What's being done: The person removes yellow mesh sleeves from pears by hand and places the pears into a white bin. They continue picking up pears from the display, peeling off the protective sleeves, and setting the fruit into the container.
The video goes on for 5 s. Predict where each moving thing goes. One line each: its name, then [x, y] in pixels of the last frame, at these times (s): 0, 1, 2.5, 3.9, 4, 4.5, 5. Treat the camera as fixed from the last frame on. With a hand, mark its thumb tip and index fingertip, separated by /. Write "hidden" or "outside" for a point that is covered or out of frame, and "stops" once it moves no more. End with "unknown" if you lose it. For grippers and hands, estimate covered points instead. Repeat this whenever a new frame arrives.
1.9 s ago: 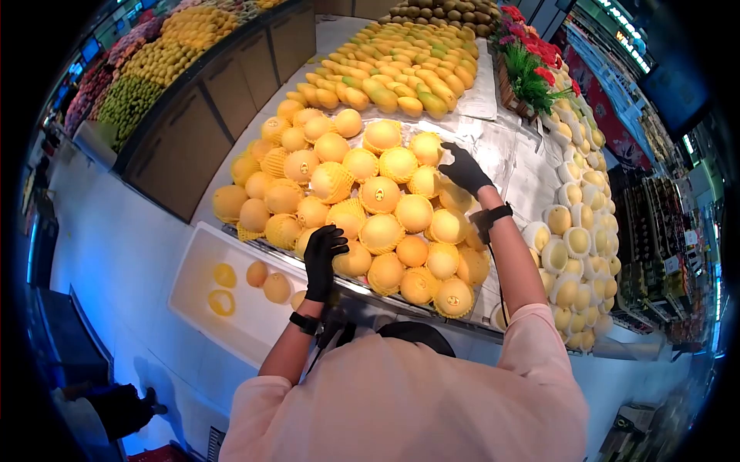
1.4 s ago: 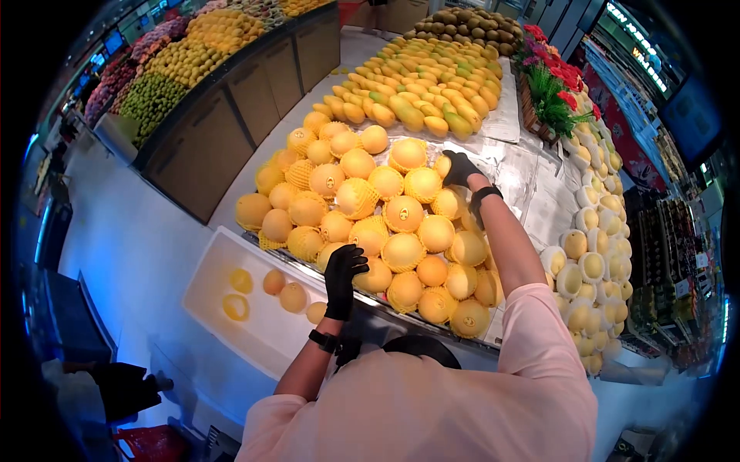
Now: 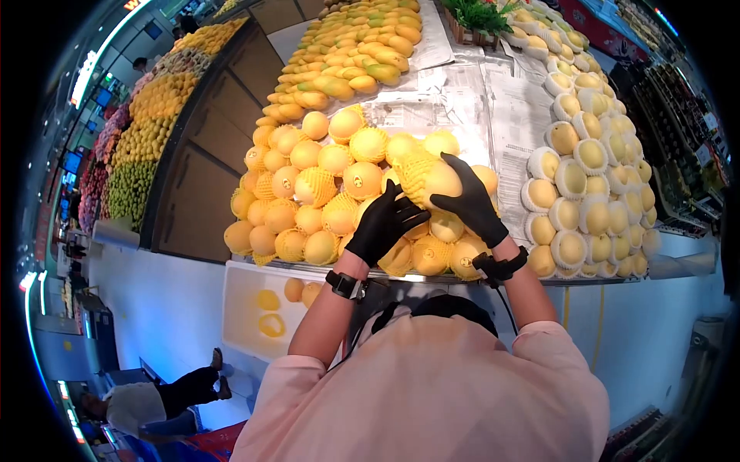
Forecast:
yellow pear: [436, 182] [473, 187] [449, 233] [356, 300] [338, 312] [299, 324] [314, 325]
yellow mesh sleeve: [416, 177] [432, 181] [386, 219] [284, 320] [288, 324] stops
left hand: [391, 183]/[416, 186] [430, 184]/[445, 179] [394, 227]/[410, 212] [291, 316]/[292, 306] [294, 319]/[301, 301] [309, 325]/[305, 303] [323, 316]/[321, 315]
right hand: [432, 200]/[445, 157] [463, 211]/[481, 168] [453, 250]/[449, 211] [363, 304]/[365, 284] [348, 312]/[349, 293] [317, 319]/[318, 311] [340, 314]/[339, 311]

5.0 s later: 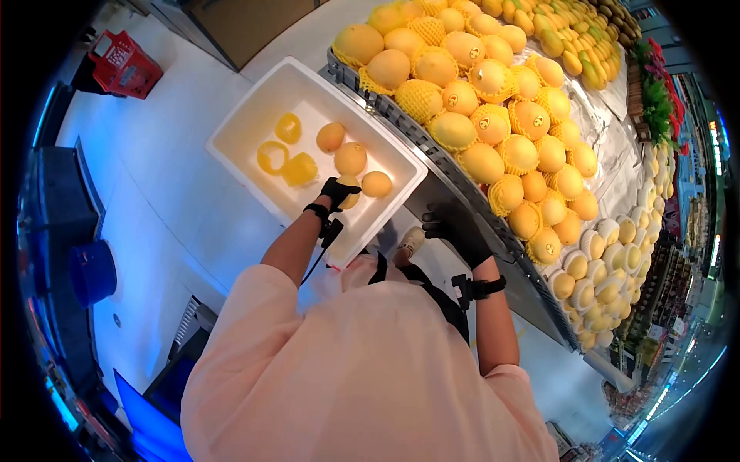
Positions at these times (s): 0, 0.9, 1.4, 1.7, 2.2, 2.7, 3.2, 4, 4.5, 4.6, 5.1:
yellow pear: [346, 192] [358, 193] stops
left hand: [361, 189]/[349, 185] [370, 205]/[354, 185] [368, 205]/[355, 189] [362, 204]/[347, 184] [347, 191]/[333, 178] [328, 158]/[330, 155] [423, 116]/[423, 113] [499, 102]/[499, 113] [477, 103]/[484, 106] [481, 108]/[490, 113] [480, 110]/[488, 117]

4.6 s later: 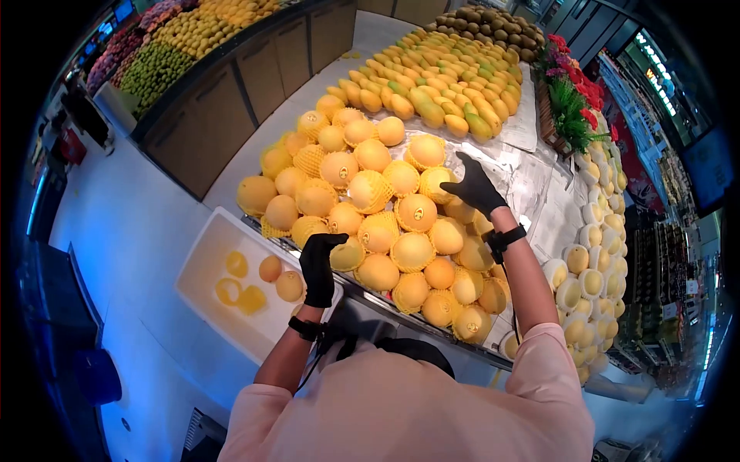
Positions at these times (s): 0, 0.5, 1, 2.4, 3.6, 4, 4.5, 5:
yellow pear: [425, 151] [418, 151] [430, 148] [488, 250] [497, 265] [501, 262] [477, 276] [451, 281]
yellow mesh sleeve: [424, 155] [414, 154] [425, 151] [468, 229] [450, 228] [470, 221] [467, 226] [460, 270]
left hand: [329, 243]/[342, 242] [335, 242]/[347, 244] [337, 240]/[346, 241] [469, 225]/[484, 235] [465, 247]/[459, 227] [476, 274]/[477, 238] [477, 283]/[475, 250] [463, 305]/[467, 281]
right hand: [444, 187]/[458, 152] [418, 169]/[413, 138] [424, 152]/[428, 135] [479, 268]/[509, 236] [502, 285]/[500, 258] [500, 282]/[515, 255] [474, 295]/[501, 252] [488, 287]/[489, 266]

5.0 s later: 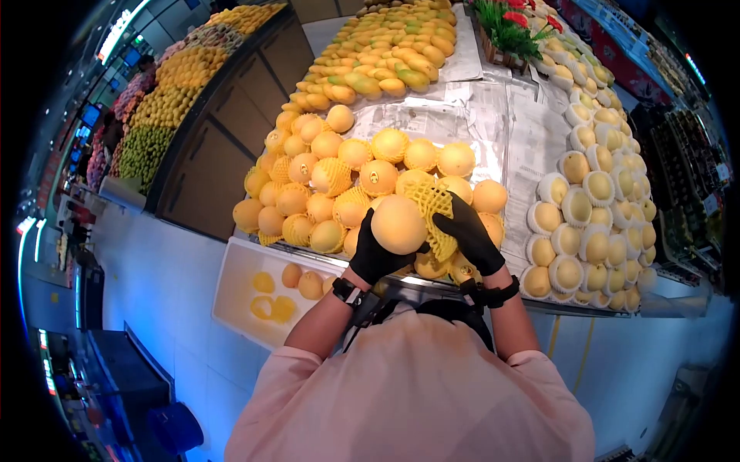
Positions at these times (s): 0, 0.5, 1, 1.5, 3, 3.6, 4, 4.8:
yellow pear: [399, 224] [374, 236] [296, 299] [239, 329] [275, 303] [300, 308] [304, 309] [305, 308]
yellow mesh sleeve: [435, 216] [463, 212] [447, 215] [394, 232] [269, 275] stops
left hand: [421, 244]/[415, 219] [403, 250]/[400, 232] [325, 300]/[316, 286] [257, 324]/[248, 317] [281, 301]/[272, 297] [290, 309]/[302, 302] [297, 313]/[310, 313] [304, 317]/[305, 316]
right hand: [437, 217]/[436, 198] [478, 212]/[474, 210] [462, 217]/[454, 213] [368, 254]/[374, 252] [316, 300]/[316, 299] [344, 313]/[344, 310] [342, 311]/[344, 308] [341, 299]/[344, 296]

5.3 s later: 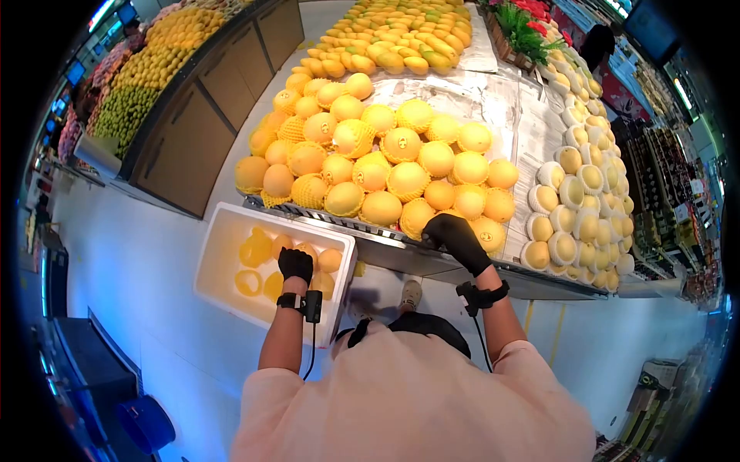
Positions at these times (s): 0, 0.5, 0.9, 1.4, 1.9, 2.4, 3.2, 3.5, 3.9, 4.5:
pale yellow pear: [474, 137] [474, 137] [474, 137] [474, 137] [468, 135] [483, 134] [483, 167] [471, 177] [451, 187] [469, 169]
yellow mesh sleeve: [473, 141] [473, 141] [473, 141] [473, 141] [465, 137] [478, 137] [477, 166] [460, 170] [440, 178] [454, 164]
left hand: [302, 260]/[301, 265] [306, 206]/[311, 227] [359, 177]/[365, 196] [378, 171]/[391, 177] [365, 186]/[375, 195] [354, 184]/[363, 191] [443, 182]/[451, 167] [445, 164]/[457, 165] [431, 165]/[448, 168] [446, 173]/[442, 158]
right hand: [431, 229]/[428, 235] [495, 197]/[491, 193] [515, 185]/[511, 182] [495, 154]/[502, 131] [462, 150]/[467, 122] [481, 129]/[480, 122] [495, 173]/[493, 147] [469, 196]/[484, 153] [454, 205]/[461, 162] [471, 186]/[480, 155]

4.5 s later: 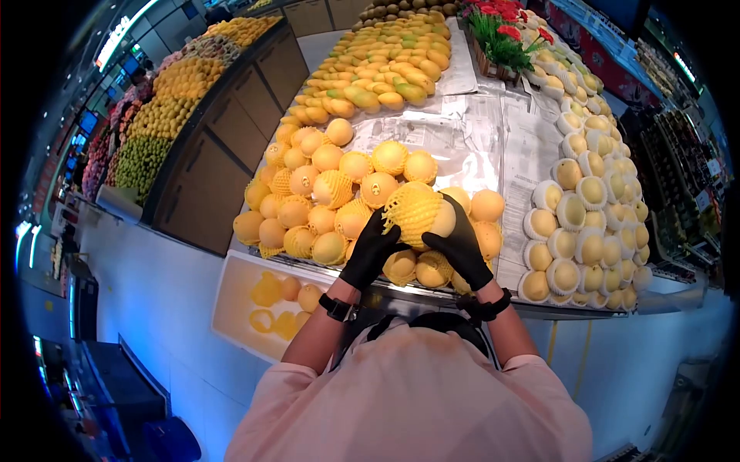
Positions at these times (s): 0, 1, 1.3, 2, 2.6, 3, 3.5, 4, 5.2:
pale yellow pear: [427, 216] [455, 232] [456, 233] [391, 278] [319, 317] [267, 342] [258, 359] [274, 323] [292, 310]
yellow mesh sleeve: [410, 213] [408, 217] [418, 208] [377, 233] [366, 243] [347, 289] [267, 277] [274, 281] [274, 281]
left hand: [397, 226]/[400, 207] [405, 224]/[421, 214] [404, 234]/[399, 221] [387, 275]/[379, 248] [310, 327]/[306, 291] [255, 346]/[264, 332] [244, 365]/[253, 351] [283, 327]/[267, 318] [281, 303]/[287, 308]
right hand: [423, 237]/[438, 199] [473, 246]/[461, 219] [459, 255]/[470, 210] [409, 276]/[402, 242] [346, 266]/[346, 258] [319, 302]/[324, 295] [257, 300]/[250, 289] [322, 315]/[323, 312] [350, 317]/[348, 313]

